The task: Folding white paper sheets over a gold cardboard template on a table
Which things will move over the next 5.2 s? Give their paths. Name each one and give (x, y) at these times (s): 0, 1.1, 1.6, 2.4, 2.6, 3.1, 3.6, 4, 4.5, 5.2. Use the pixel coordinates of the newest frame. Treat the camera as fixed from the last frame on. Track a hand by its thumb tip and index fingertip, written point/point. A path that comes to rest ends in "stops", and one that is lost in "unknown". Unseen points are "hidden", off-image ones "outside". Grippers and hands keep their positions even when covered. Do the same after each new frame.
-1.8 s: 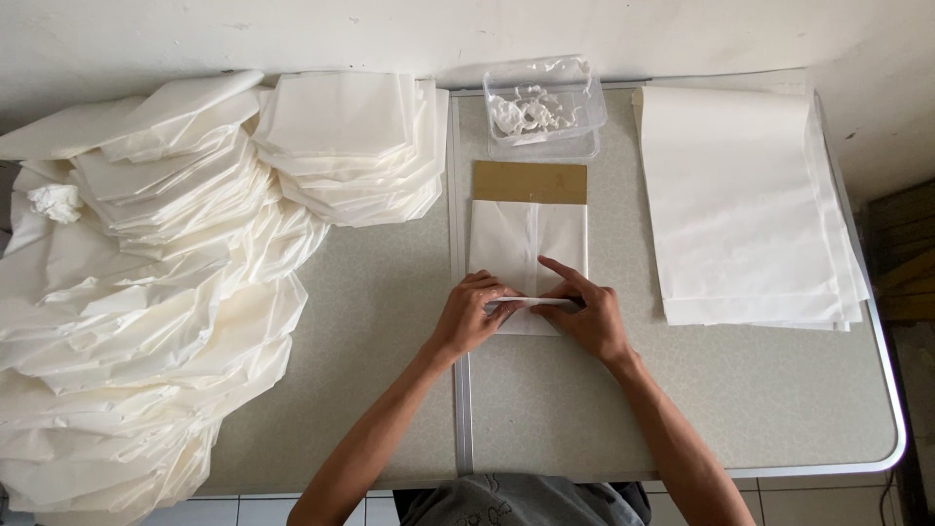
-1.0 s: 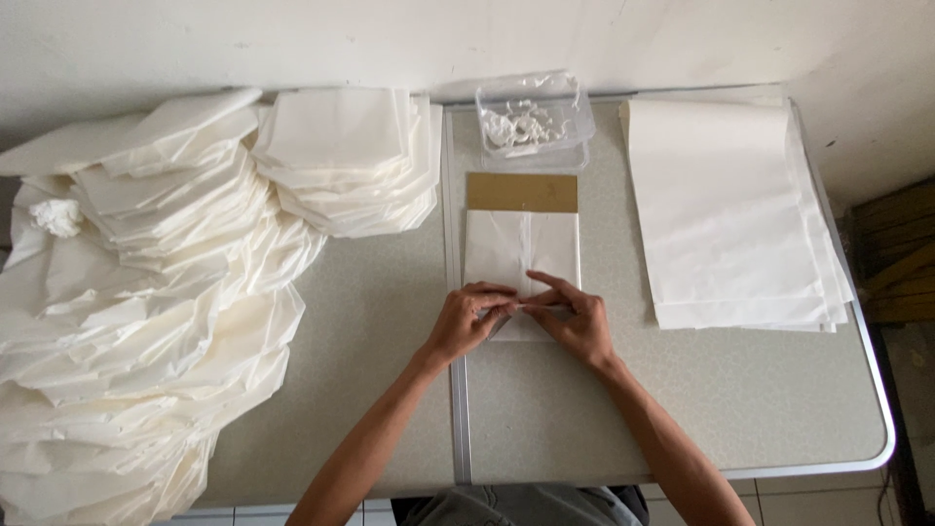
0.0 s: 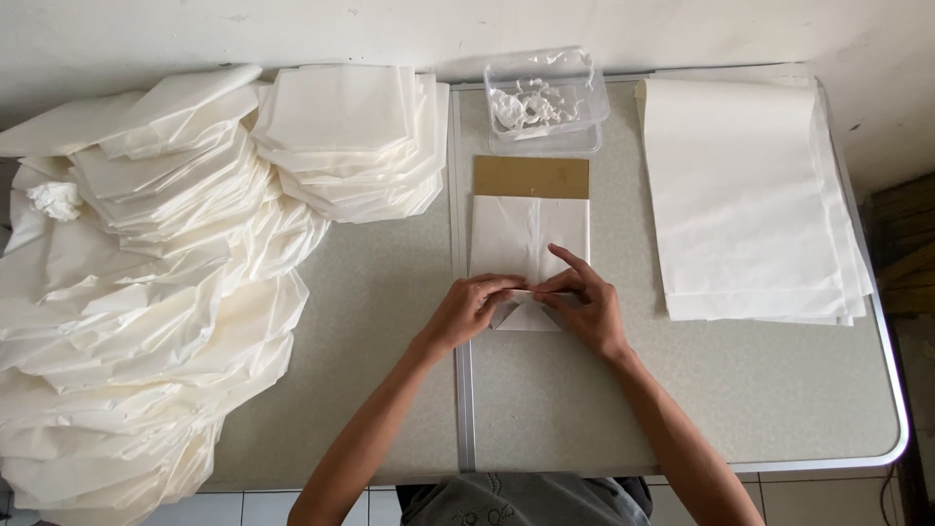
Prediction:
folded white paper bag: (530, 259) (530, 260) (531, 260) (531, 268) (534, 270) (568, 299) (517, 251) (520, 260) (525, 263) (608, 240)
gold cardboard template: (530, 237) (531, 239) (531, 241) (531, 249) (532, 253) (548, 288) (490, 257) (493, 265) (498, 268) (475, 265)
left hand: (514, 291)/(529, 283) (518, 302)/(512, 287) (522, 307)/(516, 300) (500, 340)/(510, 317) (501, 336)/(509, 331) (480, 340)/(430, 316) (428, 235)/(423, 238) (435, 238)/(425, 237) (430, 250)/(425, 251) (413, 236)/(406, 243)
right hand: (540, 298)/(552, 247) (548, 307)/(551, 255) (534, 314)/(528, 263) (533, 353)/(527, 310) (537, 351)/(530, 311) (655, 335)/(642, 355) (595, 228)/(604, 195) (598, 238)/(615, 198) (607, 241)/(633, 204) (676, 218)/(718, 166)

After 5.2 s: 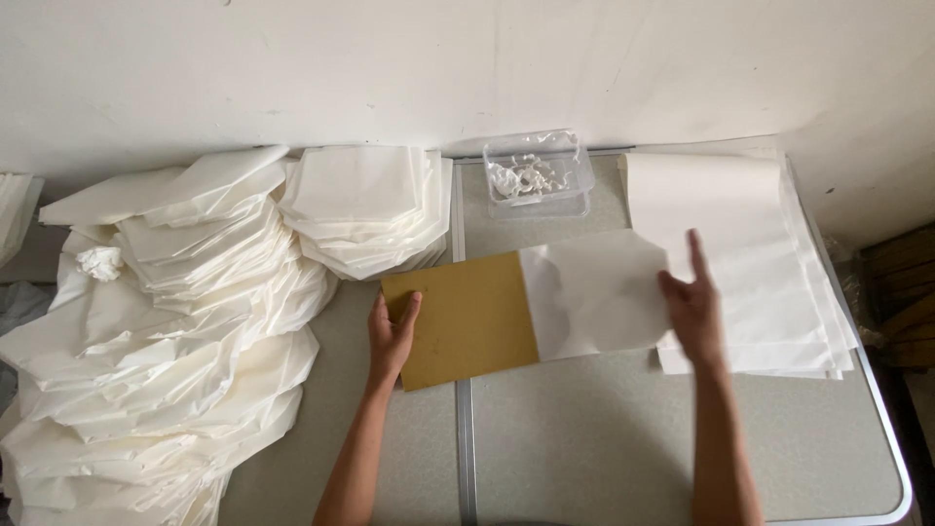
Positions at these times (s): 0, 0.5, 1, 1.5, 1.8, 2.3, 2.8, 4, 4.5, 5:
folded white paper bag: (599, 295) (582, 244) (512, 293) (497, 300) (494, 304) (478, 303) (481, 298) (460, 263) (469, 274) (493, 292)
gold cardboard template: (476, 319) (497, 328) (489, 328) (489, 328) (489, 328) (489, 320) (517, 319) (571, 283) (525, 327) (526, 323)
left hand: (419, 292)/(413, 298) (444, 306)/(419, 272) (497, 364)/(521, 320) (520, 364)/(521, 328) (526, 364)/(525, 335) (522, 350)/(522, 340) (518, 341)/(523, 336) (457, 300)/(465, 295) (488, 306)/(492, 296) (522, 349)/(523, 342)
right hand: (660, 275)/(694, 228) (604, 334)/(590, 295) (562, 303)/(570, 257) (545, 335)/(549, 283) (549, 330)/(550, 281) (538, 332)/(538, 287) (569, 331)/(600, 287) (582, 330)/(601, 293) (479, 425)/(482, 364) (549, 336)/(549, 302)

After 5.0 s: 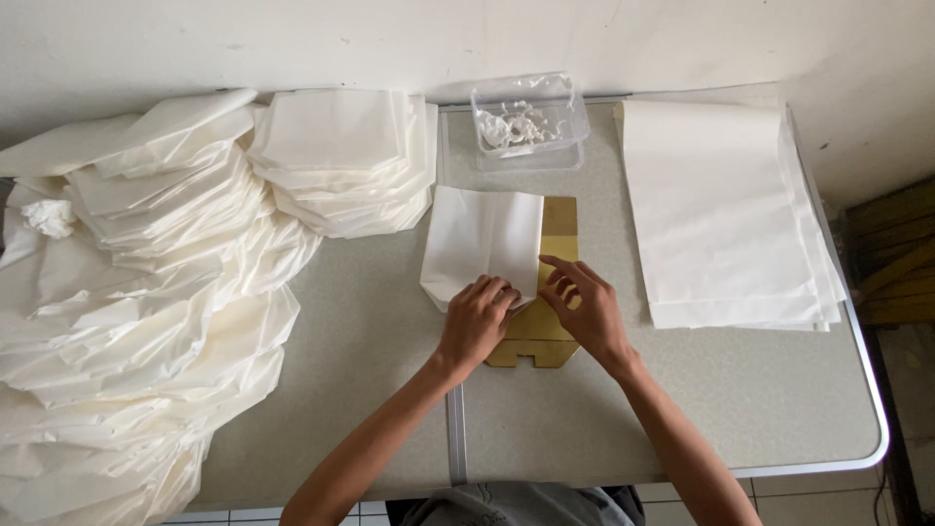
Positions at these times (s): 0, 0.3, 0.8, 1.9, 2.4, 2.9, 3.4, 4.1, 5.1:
folded white paper bag: (482, 250) (474, 266) (474, 272) (484, 277) (487, 279) (485, 273) (494, 269) (541, 253) (545, 268)
left hand: (512, 308)/(514, 300) (517, 318)/(515, 308) (521, 318)/(528, 316) (527, 327)/(533, 325) (530, 327)/(535, 328) (521, 324)/(532, 320) (526, 323)/(535, 325) (512, 312)/(509, 261) (499, 317)/(484, 271)
right hand: (541, 293)/(542, 258) (537, 301)/(533, 264) (537, 300)/(537, 252) (533, 309)/(536, 255) (534, 257)/(546, 217) (535, 219)/(555, 180) (554, 211)/(561, 188) (510, 272)/(516, 243) (505, 297)/(489, 249)

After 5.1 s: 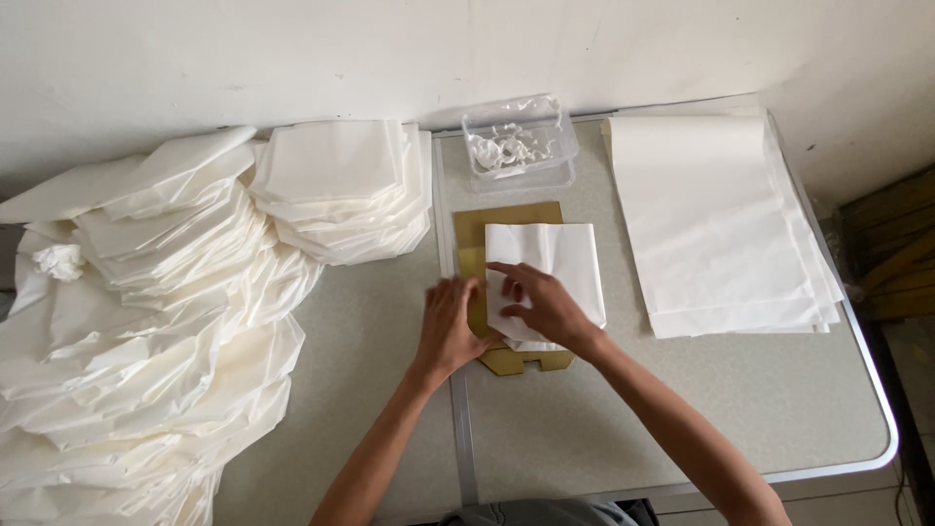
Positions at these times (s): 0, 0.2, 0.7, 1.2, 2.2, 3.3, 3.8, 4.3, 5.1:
left hand: (502, 334)/(486, 289) (503, 336)/(466, 247) (506, 331)/(464, 248) (501, 341)/(472, 248) (515, 349)/(474, 250) (513, 349)/(487, 267) (508, 353)/(487, 266) (511, 352)/(479, 258) (517, 356)/(464, 257)
right hand: (507, 314)/(489, 267) (491, 312)/(477, 264) (483, 260)/(506, 235) (481, 271)/(508, 249) (480, 239)/(497, 219) (489, 327)/(477, 306) (490, 335)/(479, 319) (492, 325)/(484, 309) (483, 276)/(491, 253)

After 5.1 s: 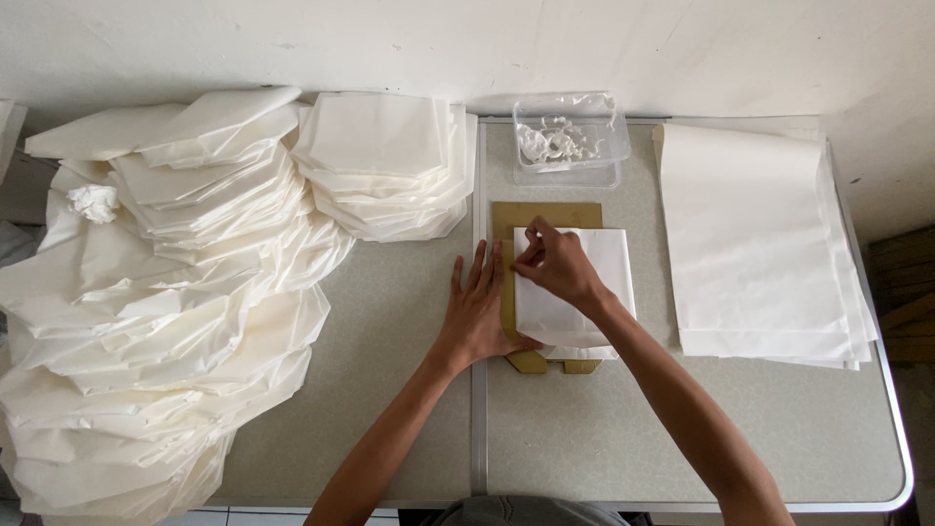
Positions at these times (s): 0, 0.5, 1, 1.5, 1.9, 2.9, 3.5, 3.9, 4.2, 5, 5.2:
folded white paper bag: (574, 291) (575, 288) (550, 258) (531, 257) (529, 262) (528, 262) (527, 261) (528, 260) (526, 260) (541, 259) (550, 248)
gold cardboard template: (548, 286) (548, 286) (548, 286) (548, 286) (548, 286) (548, 286) (548, 286) (548, 286) (548, 286) (566, 276) (559, 274)
left hand: (545, 355)/(503, 249) (546, 349)/(510, 249) (500, 290)/(508, 285) (529, 313)/(532, 294) (538, 319)/(529, 297) (540, 316)/(539, 299) (532, 311)/(534, 299) (531, 313)/(536, 301) (532, 304)/(536, 299) (524, 288)/(548, 274) (514, 304)/(537, 280)
right hand: (518, 271)/(529, 248) (515, 250)/(533, 224) (559, 258)/(569, 242) (596, 289)/(602, 269) (589, 302)/(601, 261) (588, 300)/(606, 264) (550, 311)/(577, 250) (560, 314)/(582, 249) (548, 308)/(571, 249) (527, 327)/(573, 254) (556, 318)/(601, 243)

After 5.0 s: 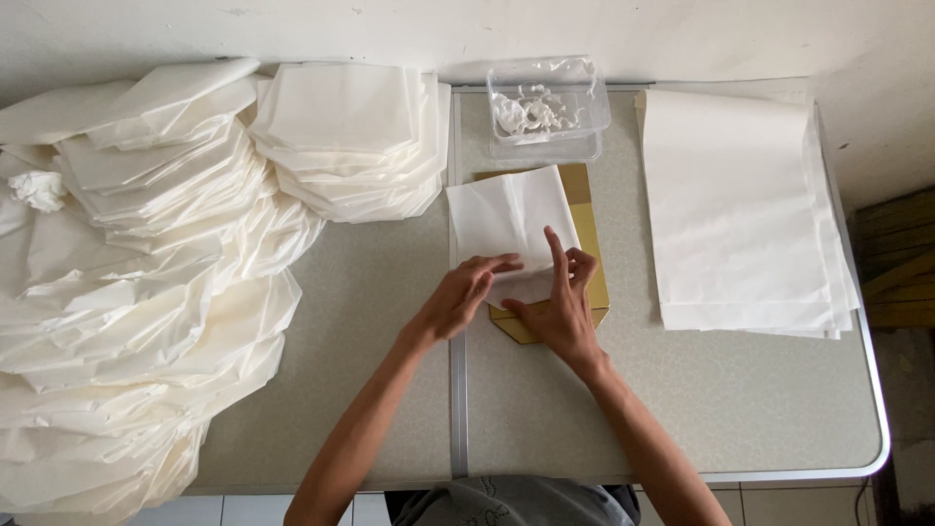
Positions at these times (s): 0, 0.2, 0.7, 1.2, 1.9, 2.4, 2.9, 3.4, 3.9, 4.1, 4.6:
folded white paper bag: (514, 237) (525, 225) (532, 230) (535, 230) (533, 228) (533, 230) (534, 236) (535, 238) (536, 239) (540, 243) (541, 244)
left hand: (494, 268)/(522, 253) (489, 284)/(511, 259) (510, 306)/(514, 279) (487, 299)/(493, 271) (484, 300)/(498, 269) (487, 296)/(486, 287) (485, 292)/(488, 278) (484, 296)/(486, 279) (483, 294)/(483, 283) (482, 292)/(484, 284) (478, 292)/(485, 275)
right hand: (503, 308)/(549, 230) (533, 297)/(577, 218) (521, 305)/(578, 223) (526, 305)/(545, 236) (497, 288)/(501, 235) (490, 286)/(486, 267) (504, 289)/(494, 273) (480, 289)/(483, 273) (504, 305)/(496, 279) (500, 303)/(491, 267) (485, 286)/(477, 235)

